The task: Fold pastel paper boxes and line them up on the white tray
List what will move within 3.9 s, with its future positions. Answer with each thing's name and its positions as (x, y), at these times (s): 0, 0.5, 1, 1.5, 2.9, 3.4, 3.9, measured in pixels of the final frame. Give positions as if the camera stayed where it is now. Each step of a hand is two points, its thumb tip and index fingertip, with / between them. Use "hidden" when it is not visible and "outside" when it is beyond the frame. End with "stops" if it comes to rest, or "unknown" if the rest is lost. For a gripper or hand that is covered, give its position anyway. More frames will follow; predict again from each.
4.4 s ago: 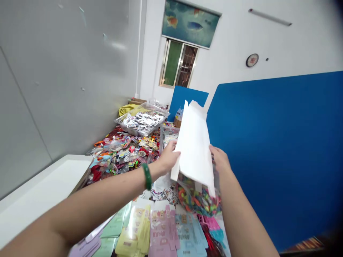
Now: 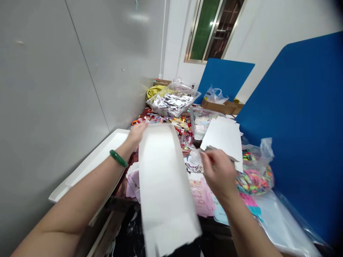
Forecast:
white cardboard tray blank: (165, 184) (194, 133) (165, 203) (161, 204) (164, 207) stops
left hand: (149, 123)/(152, 127) (134, 127)/(138, 123) (167, 145)/(166, 132) (166, 145)/(162, 144) (167, 156)/(163, 154) (166, 158)/(164, 158) (168, 153)/(165, 157)
right hand: (198, 157)/(199, 161) (234, 153)/(229, 152) (186, 158)/(184, 154) (184, 154)/(184, 157) (181, 156)/(180, 157) (174, 159)/(174, 157) (179, 155)/(178, 156)

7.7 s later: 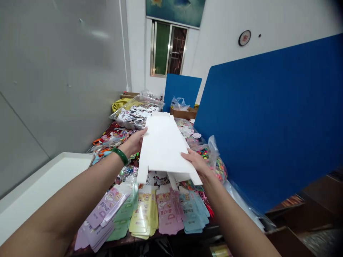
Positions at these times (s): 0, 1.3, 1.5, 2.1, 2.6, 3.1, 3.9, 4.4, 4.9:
white cardboard tray blank: (165, 146) (126, 224) (127, 225) (127, 232) (129, 235) (129, 240) (128, 237) stops
left hand: (150, 130)/(155, 134) (125, 159)/(124, 159) (125, 161)/(125, 160) (125, 167)/(124, 168) (127, 169)/(127, 169) (129, 174)/(132, 172) (127, 165)/(131, 175) (131, 165)/(135, 172) unknown
right hand: (180, 154)/(178, 149) (146, 167)/(146, 166) (146, 166)/(149, 168) (147, 167)/(152, 169) (148, 167)/(153, 169) (144, 175)/(142, 171) (147, 168)/(145, 169) (136, 169)/(134, 168) (126, 223)/(129, 228)

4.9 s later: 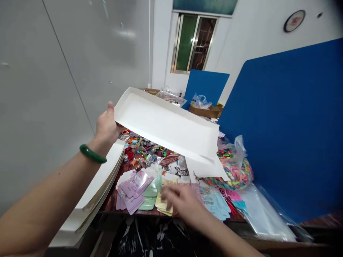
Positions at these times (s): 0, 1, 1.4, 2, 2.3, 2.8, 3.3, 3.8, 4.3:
white cardboard tray blank: (159, 206) (157, 204) (157, 206) (160, 209) (160, 211) (159, 215) (161, 215) (162, 212) (131, 194)
right hand: (168, 190)/(167, 195) (176, 157)/(176, 157) (173, 156)/(174, 160) (175, 156)/(176, 154) (174, 158)/(178, 162) (170, 165)/(168, 162) (171, 160)/(171, 161) (162, 158)/(160, 157) (149, 122)/(151, 124)

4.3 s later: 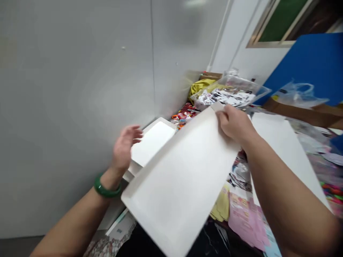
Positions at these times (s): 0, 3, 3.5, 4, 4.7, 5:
white cardboard tray blank: (287, 153) (287, 153) (287, 153) (256, 171) (211, 198) (214, 202)
stack of white cardboard trays: (133, 170) (137, 190) (143, 196) stops
left hand: (133, 129)/(141, 128) (132, 188)/(132, 188) (136, 183)/(133, 182) (195, 171)/(192, 170) (211, 140)/(210, 141) (219, 149)/(216, 146)
right hand: (220, 112)/(221, 115) (138, 186)/(138, 188) (168, 165)/(165, 162) unknown

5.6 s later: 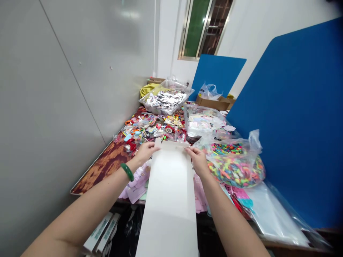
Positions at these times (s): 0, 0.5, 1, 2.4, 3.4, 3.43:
white cardboard tray blank: (170, 198) (165, 201) (157, 204) (156, 205) (161, 136) (161, 140)
left hand: (161, 147)/(160, 148) (158, 150)/(156, 151) (157, 149)/(153, 147) unknown
right hand: (185, 148)/(185, 152) (181, 149)/(184, 147) (174, 150)/(177, 152) (170, 153)/(168, 154) (167, 182)/(161, 181) (178, 170)/(170, 170)

